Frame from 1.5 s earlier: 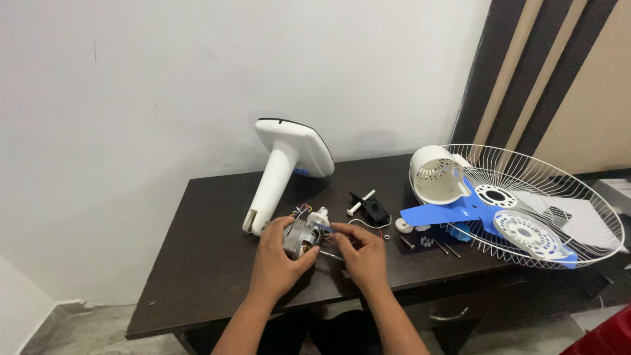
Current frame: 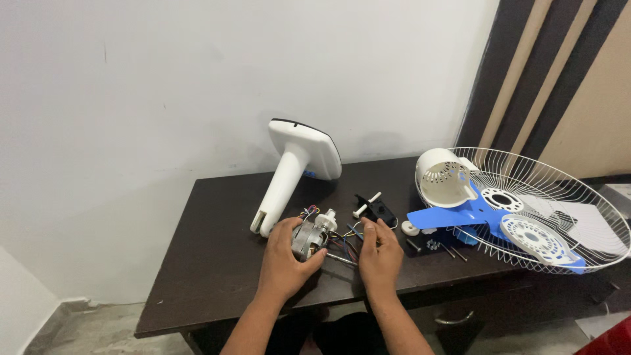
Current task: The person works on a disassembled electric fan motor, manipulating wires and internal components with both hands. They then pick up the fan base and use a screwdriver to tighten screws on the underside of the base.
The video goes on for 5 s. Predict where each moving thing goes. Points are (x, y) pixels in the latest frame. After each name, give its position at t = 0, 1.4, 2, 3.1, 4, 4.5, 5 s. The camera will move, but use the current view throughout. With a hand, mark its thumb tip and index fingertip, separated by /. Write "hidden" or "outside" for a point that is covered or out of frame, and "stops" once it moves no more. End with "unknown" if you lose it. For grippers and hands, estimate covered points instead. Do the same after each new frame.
bundle of colored wires: (353, 232) (380, 250) stops
right hand: (369, 222)/(363, 216) (324, 231)/(325, 229) (323, 229)/(326, 230) (326, 230)/(324, 226) (326, 232)/(327, 228) stops

